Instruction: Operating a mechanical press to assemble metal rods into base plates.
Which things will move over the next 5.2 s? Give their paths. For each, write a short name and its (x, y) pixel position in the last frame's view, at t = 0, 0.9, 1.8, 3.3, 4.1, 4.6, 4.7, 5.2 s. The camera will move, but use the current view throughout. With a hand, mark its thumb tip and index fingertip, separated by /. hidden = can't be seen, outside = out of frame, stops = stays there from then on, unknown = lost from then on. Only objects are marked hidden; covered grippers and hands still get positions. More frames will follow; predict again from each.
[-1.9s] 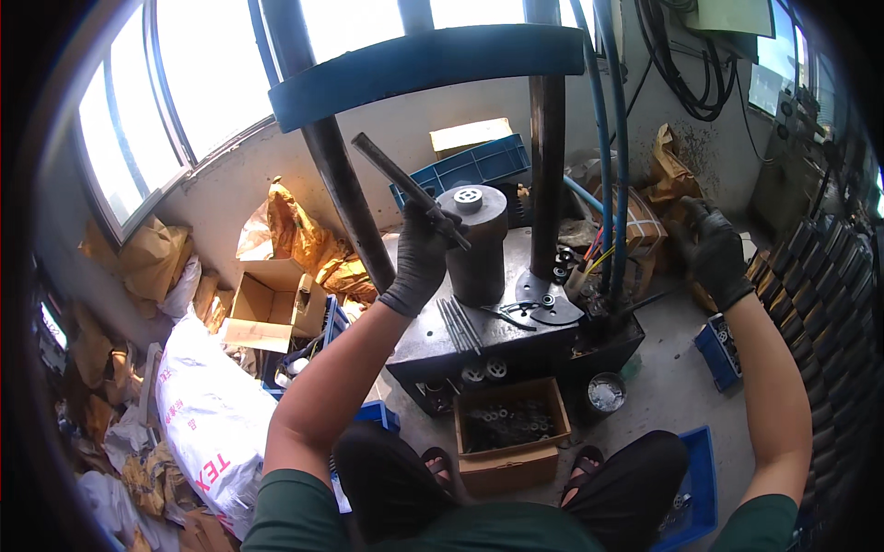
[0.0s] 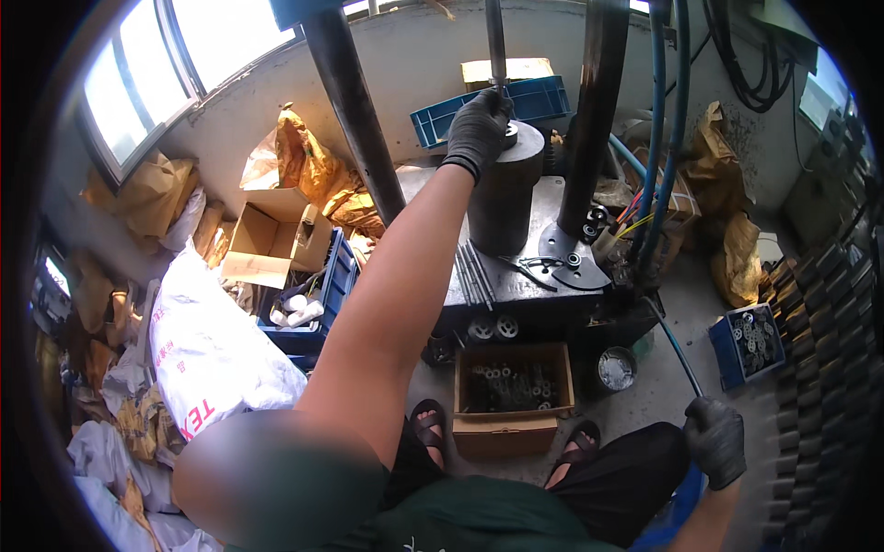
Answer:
thick steel pressing sleeve: (496, 41) (499, 55) (491, 54) (503, 78) (501, 77) (519, 94) (517, 188) (499, 284)
blue press lever with ball knob: (675, 351) (677, 348) (688, 319) (683, 339) (706, 274) (700, 265) (702, 272) (700, 330)
thin steel rod: (503, 102) (502, 107) (494, 114) hidden hidden hidden hidden (518, 363)
round metal base plate with holes: (507, 134) (507, 134) (507, 134) (507, 134) (507, 134) (518, 244) (519, 266) (522, 361)
left hand: (507, 102)/(504, 103) (509, 102)/(505, 102) (496, 90)/(500, 99) (500, 100)/(505, 116) (508, 98)/(511, 100) (516, 133)/(512, 114) (525, 188)/(521, 158) (514, 312)/(525, 325)
right hand: (695, 416)/(693, 414) (698, 411)/(696, 409) (732, 329)/(730, 305) (705, 401)/(700, 391) (747, 198)/(746, 189) (716, 170)/(733, 174) (722, 190)/(736, 185) (603, 382)/(605, 358)

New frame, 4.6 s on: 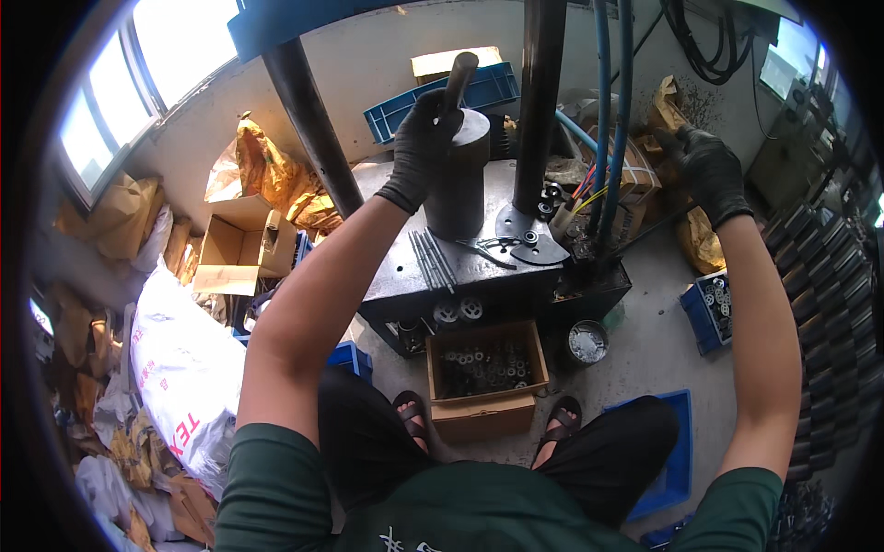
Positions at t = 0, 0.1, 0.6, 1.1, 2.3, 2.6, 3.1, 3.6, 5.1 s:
thick steel pressing sleeve: (459, 80) (461, 169) (463, 266) (472, 266) (455, 267) stops
blue press lever with ball knob: (656, 229) (659, 235) (671, 291) stops
thin steel rod: hidden hidden (489, 341) (498, 342) (394, 248) (379, 263) (372, 261) (372, 258) (365, 256)
round metal base plate with holes: (469, 232) (473, 253) (489, 340) (506, 357) (420, 269) (391, 263) (381, 262) (383, 257) (387, 249)
left hand: (458, 117)/(452, 100) (468, 168)/(462, 140) (473, 292)/(485, 304) (486, 313)/(497, 322) (408, 257)/(406, 248) (352, 262)/(357, 261) (387, 273)/(373, 247) (392, 272)/(371, 253) (427, 296)/(426, 280)
right hand: (661, 134)/(680, 137) (668, 152)/(684, 146) (565, 348)/(564, 325) (523, 355)/(520, 348) (514, 308)/(493, 323) (510, 304)/(487, 320) (510, 315)/(488, 325) (496, 344)/(483, 346) (497, 381)/(489, 368)

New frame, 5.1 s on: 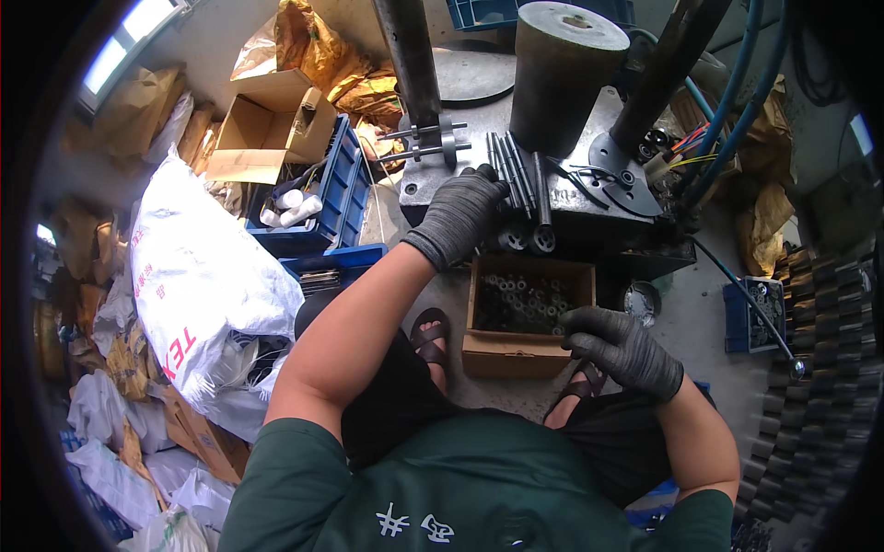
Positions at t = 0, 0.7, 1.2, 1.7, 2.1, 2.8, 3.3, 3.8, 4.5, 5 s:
thin steel rod: (493, 166) hidden hidden hidden (512, 122) (588, 240) (594, 272) (594, 272) (597, 262) (595, 260)
left hand: (500, 214)/(502, 195) (503, 126)/(497, 117) (490, 118)/(485, 111) (489, 122)/(486, 117) (513, 145)/(505, 132) (585, 276)/(584, 259) (585, 314)/(580, 294) (579, 309)/(585, 285) (583, 296)/(588, 275) (590, 289)/(590, 270)
right hand: (575, 343)/(565, 322) (569, 322)/(570, 313) (509, 310)/(510, 295) (526, 324)/(530, 312) (566, 331)/(562, 323) (617, 248)/(606, 227) (647, 244)/(632, 221) (630, 239)/(608, 228) (627, 232)/(607, 216) (618, 234)/(597, 223)

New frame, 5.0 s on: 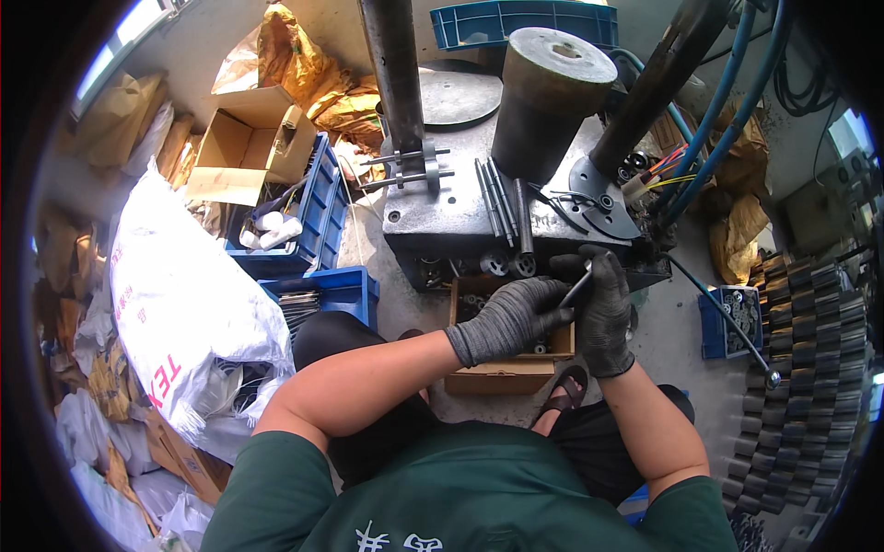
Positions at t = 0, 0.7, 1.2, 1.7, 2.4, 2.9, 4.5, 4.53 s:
thin steel rod: (576, 287) (564, 271) hidden hidden hidden hidden (522, 301) (523, 300)
round metal base plate with holes: (522, 265) (522, 265) (522, 265) (522, 265) (526, 264) hidden (637, 262) (636, 260)
small metal ring: (590, 266) hidden hidden hidden hidden hidden (521, 293) (524, 293)
left hand: (571, 315)/(570, 295) (517, 272)/(506, 280) (516, 262)/(510, 265) (504, 264)/(500, 266) (512, 254)/(514, 259) (510, 256)/(506, 261) (535, 330)/(542, 315) (535, 328)/(541, 314)
right hand: (598, 263)/(578, 251) (570, 269)/(566, 267) (544, 267)/(546, 263) (542, 275)/(541, 269) (531, 276)/(527, 267) (522, 252)/(511, 268) (621, 268)/(628, 247) (621, 268)/(626, 247)

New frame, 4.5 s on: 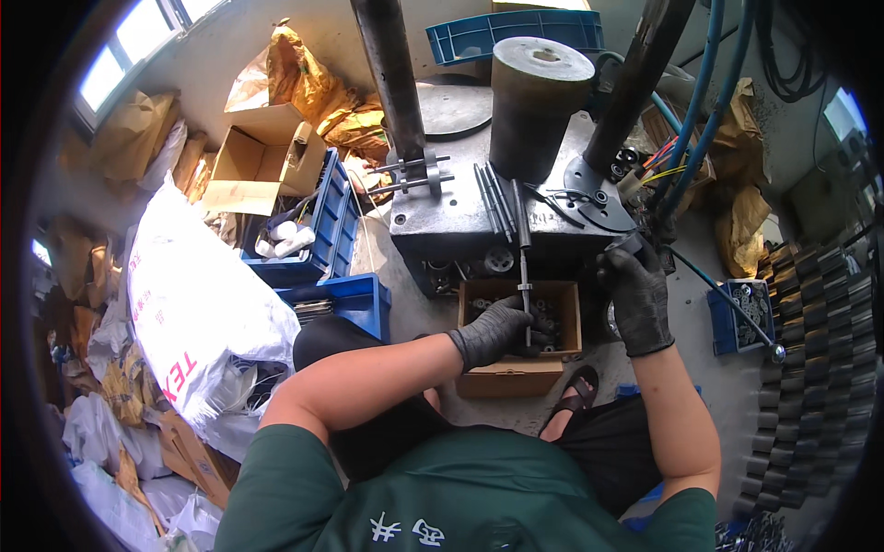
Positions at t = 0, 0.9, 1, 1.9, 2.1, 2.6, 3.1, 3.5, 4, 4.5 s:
thick steel pressing sleeve: (519, 214) (523, 212) (524, 211) (526, 172) (502, 109) outside outside outside stops
blue press lever with ball knob: (727, 295) (727, 295) (727, 295) (706, 277) (720, 279) (723, 231) (722, 233) (712, 278) (700, 302) (696, 308)
thin steel rod: (525, 294) (550, 279) (552, 279) (533, 263) (536, 198) (522, 23) (527, 28) (536, 32) hidden hidden
round metal base plate with holes: (628, 244) (550, 50) (553, 48) (544, 51) stops
small metal ring: (525, 287) (541, 249) (543, 249) (532, 235) (532, 177) outside hidden hidden hidden hidden
left hand: (537, 320)/(543, 307) (554, 268)/(552, 258) (555, 266)/(551, 255) (539, 258)/(538, 225) (537, 187)/(537, 145) (517, 6)/outside (532, 6)/outside (545, 15)/outside (542, 20)/(540, 22) (544, 21)/(540, 21)
right hand: (614, 254)/(619, 234) (555, 59)/(560, 46) (545, 51)/(558, 45) (748, 321)/(746, 308) (771, 293)/(773, 284) (763, 148)/(777, 143) (768, 171)/(770, 174) (742, 323)/(743, 294) (714, 375)/(716, 362) (704, 377)/(712, 382)

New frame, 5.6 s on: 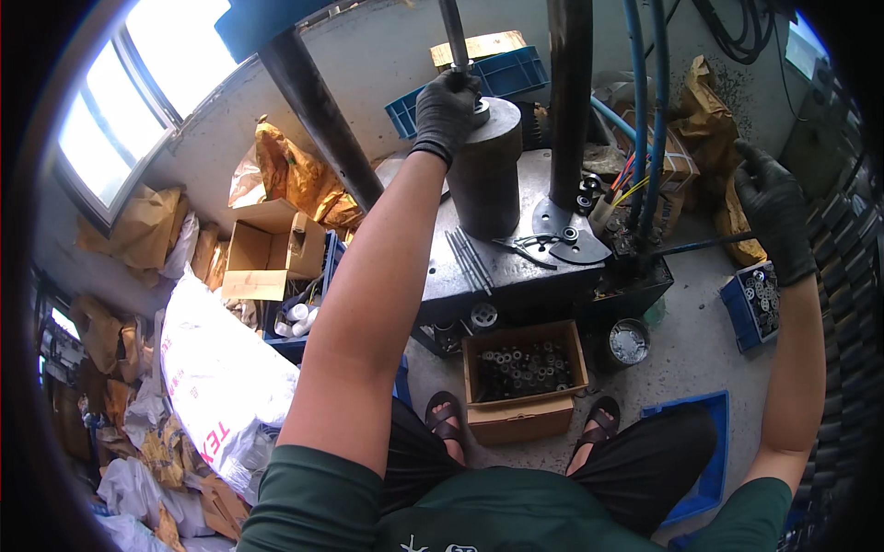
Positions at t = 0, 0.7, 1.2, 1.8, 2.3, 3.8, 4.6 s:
thick steel pressing sleeve: (453, 33) (456, 41) (460, 44) (461, 48) (464, 49) (513, 56) (505, 267)
blue press lever with ball knob: (707, 243) (689, 308) (693, 315) (691, 311) (691, 308) (705, 219) (704, 301)
round metal base plate with holes: (479, 112) (479, 112) (479, 112) (479, 112) (479, 112) hidden (536, 339)
left hand: (479, 83)/(474, 83) (477, 83)/(470, 84) (466, 62)/(471, 74) (467, 70)/(469, 78) (470, 73)/(475, 81) (501, 98)/(489, 78) (521, 299)/(529, 307)
right hand: (745, 168)/(741, 143) (718, 375)/(717, 370) (716, 390)/(708, 378) (724, 381)/(712, 368) (721, 375)/(713, 363) (711, 113)/(725, 117) (592, 338)/(590, 324)

